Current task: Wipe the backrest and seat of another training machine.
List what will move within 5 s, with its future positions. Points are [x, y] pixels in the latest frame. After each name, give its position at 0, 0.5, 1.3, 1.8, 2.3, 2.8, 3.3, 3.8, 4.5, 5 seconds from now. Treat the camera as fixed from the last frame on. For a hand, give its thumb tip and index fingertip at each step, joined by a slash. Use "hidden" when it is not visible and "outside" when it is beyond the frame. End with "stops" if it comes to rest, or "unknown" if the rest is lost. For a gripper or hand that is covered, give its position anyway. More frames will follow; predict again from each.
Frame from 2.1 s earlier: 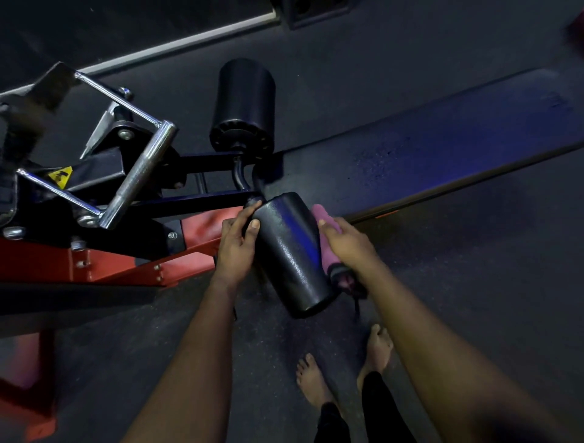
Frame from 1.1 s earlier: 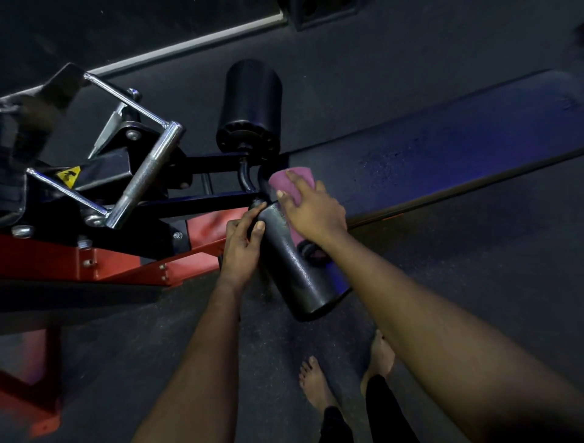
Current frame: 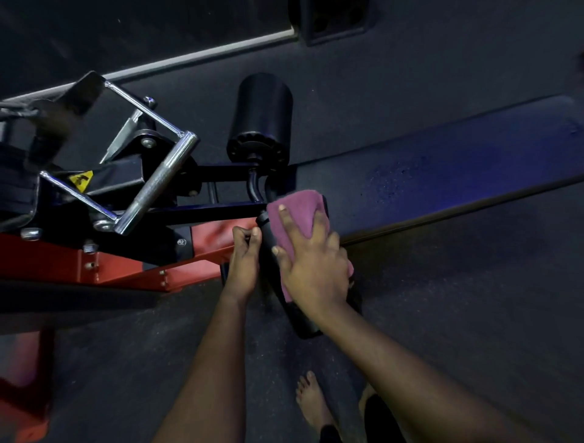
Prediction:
pink cleaning cloth: [297, 228] [326, 247] [339, 263] [303, 221] [298, 229] [292, 229] [303, 229] [304, 223] [333, 263] [344, 275]
left hand: [258, 228]/[254, 241] [258, 229]/[254, 241] [256, 229]/[254, 240] [257, 229]/[253, 240] [251, 231]/[258, 222] [254, 228]/[259, 227] stops
right hand: [277, 246]/[288, 203] [317, 240]/[333, 221] [335, 251]/[343, 234] [291, 209]/[302, 187] [277, 237]/[292, 201] [271, 245]/[279, 206] [287, 236]/[300, 203] [296, 206]/[305, 193] [323, 256]/[340, 239] [326, 248]/[326, 252]

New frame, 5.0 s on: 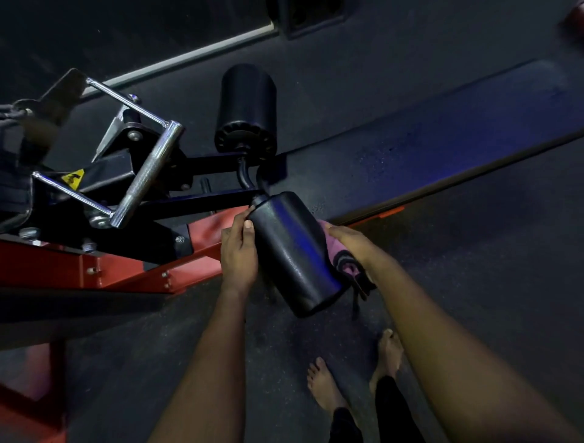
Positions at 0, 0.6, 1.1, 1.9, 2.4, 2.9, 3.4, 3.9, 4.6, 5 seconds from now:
pink cleaning cloth: [339, 252] [291, 207] [295, 204] [310, 222] [320, 231] [332, 251] [329, 247] [283, 197] [306, 211] [311, 226]
left hand: [248, 221]/[254, 211] [246, 218]/[247, 231] [245, 223]/[248, 233] [260, 212]/[261, 203] [256, 216]/[257, 215] [251, 220]/[256, 215] [246, 225]/[252, 216] [246, 225]/[255, 217] [246, 225]/[253, 220] [245, 226]/[252, 224]
right hand: [319, 226]/[321, 232] [272, 212]/[281, 179] [280, 207]/[289, 181] [291, 228]/[306, 198] [310, 225]/[325, 208] [324, 221]/[326, 225] [317, 217]/[324, 217] [270, 189]/[277, 172] [289, 189]/[290, 197] [296, 231]/[309, 201]

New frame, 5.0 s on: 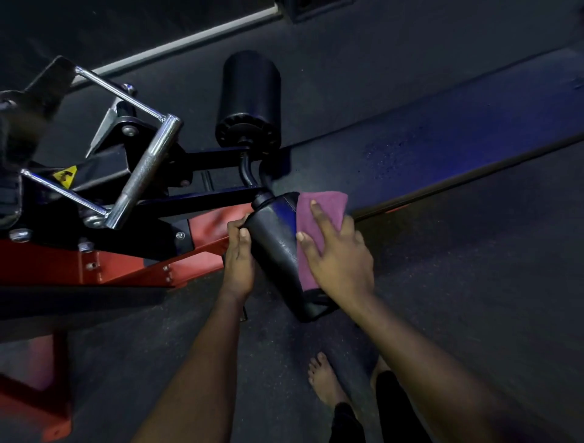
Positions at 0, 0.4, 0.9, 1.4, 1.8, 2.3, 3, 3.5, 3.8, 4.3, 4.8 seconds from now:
pink cleaning cloth: [318, 228] [309, 211] [304, 208] [298, 206] [318, 230] [296, 220] [339, 260] [328, 252] [332, 254] [294, 209] [309, 219]
black padded roller: [290, 258] [303, 261] [302, 258] [301, 258] [290, 255] [287, 263] [302, 257] [294, 257] [291, 257] [293, 261] [297, 258]
left hand: [248, 227]/[255, 224] [277, 208]/[257, 212] [264, 216]/[258, 224] [254, 224]/[252, 230] [254, 223]/[256, 228] [256, 224]/[253, 231] [271, 213]/[256, 208] [251, 228]/[253, 226] [252, 229]/[253, 223] [251, 229]/[253, 223] [249, 230]/[248, 219]
right hand: [302, 234]/[315, 201] [299, 206]/[305, 184] [292, 182]/[295, 178] [281, 181]/[286, 182] [301, 234]/[312, 203] [281, 232]/[291, 195] [336, 231]/[337, 226] [319, 227]/[325, 218] [317, 255]/[328, 223] [280, 215]/[285, 184] [300, 196]/[302, 187]

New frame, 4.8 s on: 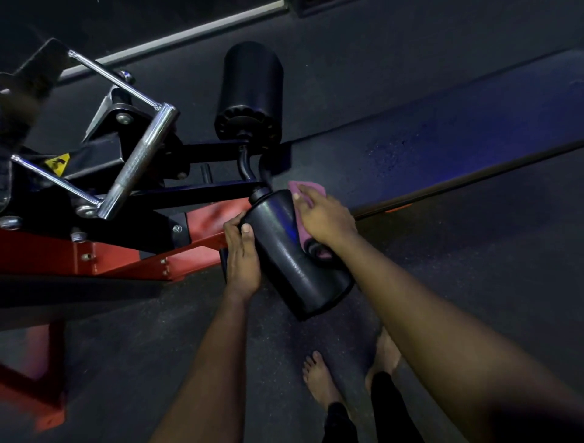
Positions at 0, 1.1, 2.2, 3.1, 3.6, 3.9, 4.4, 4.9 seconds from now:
pink cleaning cloth: [308, 216] [275, 194] [316, 233] [317, 217] [298, 193] [300, 194] [341, 237] [304, 188]
left hand: [245, 225]/[245, 214] [244, 225]/[248, 224] [250, 222]/[251, 219] [243, 219]/[243, 211] [259, 214]/[254, 221] [256, 218]/[253, 225] [253, 217]/[252, 220] [258, 211]/[256, 217]
right hand: [298, 192]/[301, 182] [261, 207]/[264, 175] [296, 241]/[311, 206] [307, 215]/[309, 189] [282, 187]/[289, 166] [285, 199]/[295, 171] [319, 205]/[318, 211] [288, 188]/[294, 166]

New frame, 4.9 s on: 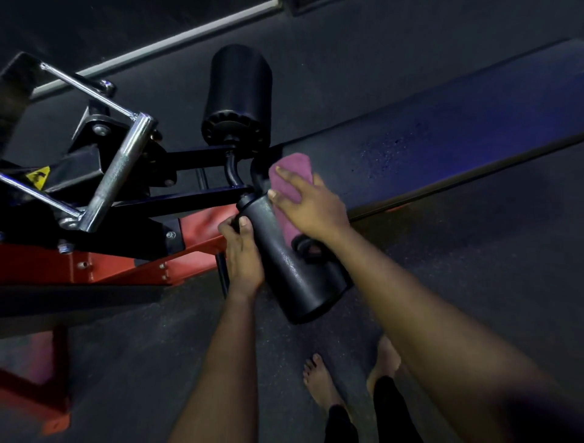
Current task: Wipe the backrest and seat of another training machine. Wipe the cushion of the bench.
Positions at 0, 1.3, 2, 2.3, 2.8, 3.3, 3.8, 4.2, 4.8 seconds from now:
pink cleaning cloth: [290, 194] [545, 215] hidden hidden outside outside outside outside outside
black padded roller: [294, 259] [287, 236] stops
left hand: [244, 218]/[244, 224] [241, 131]/[254, 147] unknown
right hand: [273, 194]/[280, 171] [564, 108]/[534, 67] unknown

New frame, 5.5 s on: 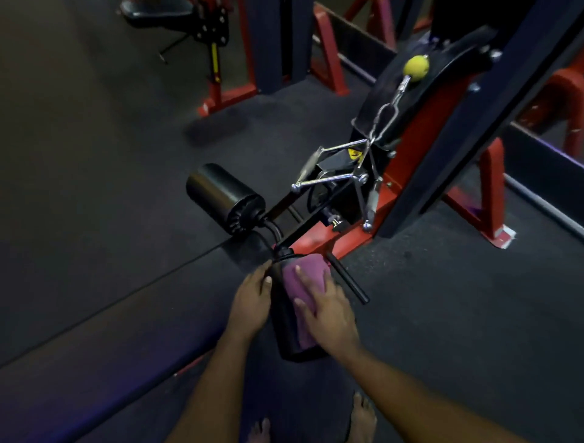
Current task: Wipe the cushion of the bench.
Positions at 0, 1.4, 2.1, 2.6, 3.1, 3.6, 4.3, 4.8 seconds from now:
pink cleaning cloth: [307, 288] [311, 313] [316, 318] [301, 290] [320, 283] [316, 277] [315, 276] [315, 273]
left hand: [267, 277]/[269, 262] [270, 276]/[269, 261] [267, 276]/[268, 263] [267, 277]/[267, 264] [266, 278]/[268, 265] [265, 279]/[269, 266] [279, 270]/[272, 263] [277, 272]/[272, 264]
right hand: [295, 298]/[300, 266] [302, 318]/[305, 291] [307, 321]/[310, 294] [289, 298]/[284, 274] [313, 268]/[317, 250] [310, 262]/[315, 243] [306, 268]/[312, 247] [310, 259]/[316, 242]

